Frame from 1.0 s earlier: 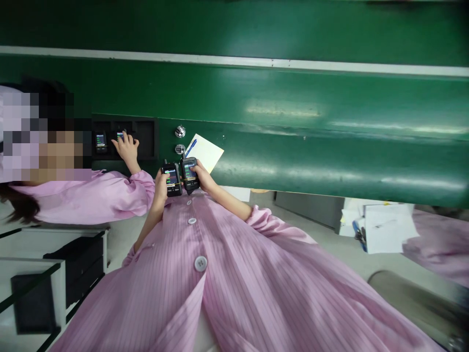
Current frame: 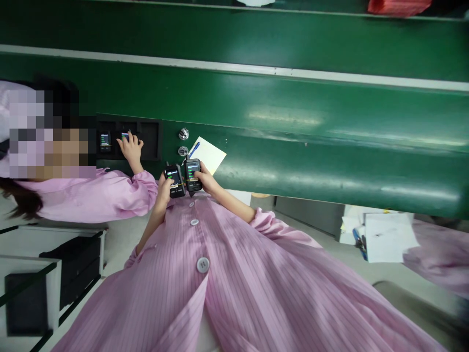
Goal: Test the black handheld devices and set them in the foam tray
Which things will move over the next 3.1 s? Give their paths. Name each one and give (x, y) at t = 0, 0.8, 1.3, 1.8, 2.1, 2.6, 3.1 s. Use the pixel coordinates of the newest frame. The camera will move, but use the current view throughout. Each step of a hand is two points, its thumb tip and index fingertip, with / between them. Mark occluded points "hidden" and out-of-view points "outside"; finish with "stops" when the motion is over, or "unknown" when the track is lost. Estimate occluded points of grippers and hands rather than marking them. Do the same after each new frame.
black handheld device with antenna: (174, 181) (167, 178) (162, 177) stops
black handheld device with antenna: (193, 175) (190, 175) (184, 171) (175, 162) (177, 161) (178, 164) (177, 165)
right hand: (194, 175)/(192, 165) (192, 173)/(189, 165) (183, 169)/(183, 162) (174, 159)/(175, 153) stops

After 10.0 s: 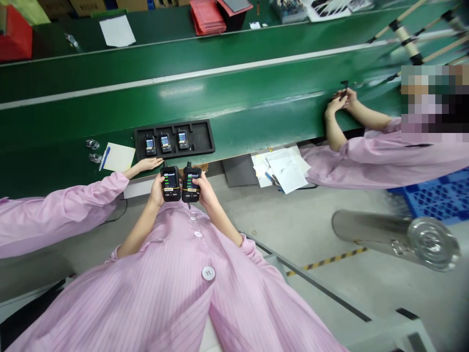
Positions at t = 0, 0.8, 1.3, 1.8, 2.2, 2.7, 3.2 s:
black handheld device with antenna: (171, 184) (160, 165) (181, 149) (197, 139) (197, 145) (219, 118) (218, 125)
black handheld device with antenna: (191, 184) (191, 162) (199, 146) (205, 135) stops
left hand: (165, 176)/(170, 170) (157, 160)/(160, 157) (178, 143)/(179, 142) (191, 133)/(193, 133) (193, 140)/(192, 140) (217, 116)/(209, 111) (212, 115)/(207, 120)
right hand: (193, 181)/(192, 172) (195, 155)/(194, 155) unknown

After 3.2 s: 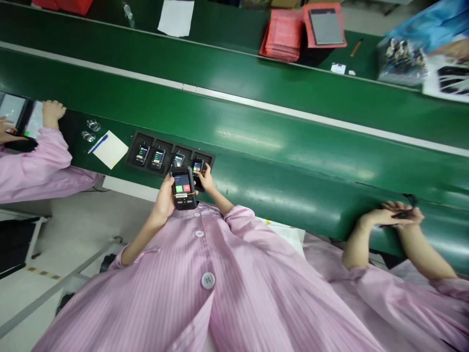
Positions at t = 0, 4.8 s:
black handheld device with antenna: (184, 188) (247, 174)
black handheld device with antenna: (198, 167) (222, 171)
black foam tray: (170, 159) (180, 158)
left hand: (177, 177)/(182, 171) (159, 166)/(149, 162)
right hand: (198, 172)/(204, 164) (251, 185)/(249, 167)

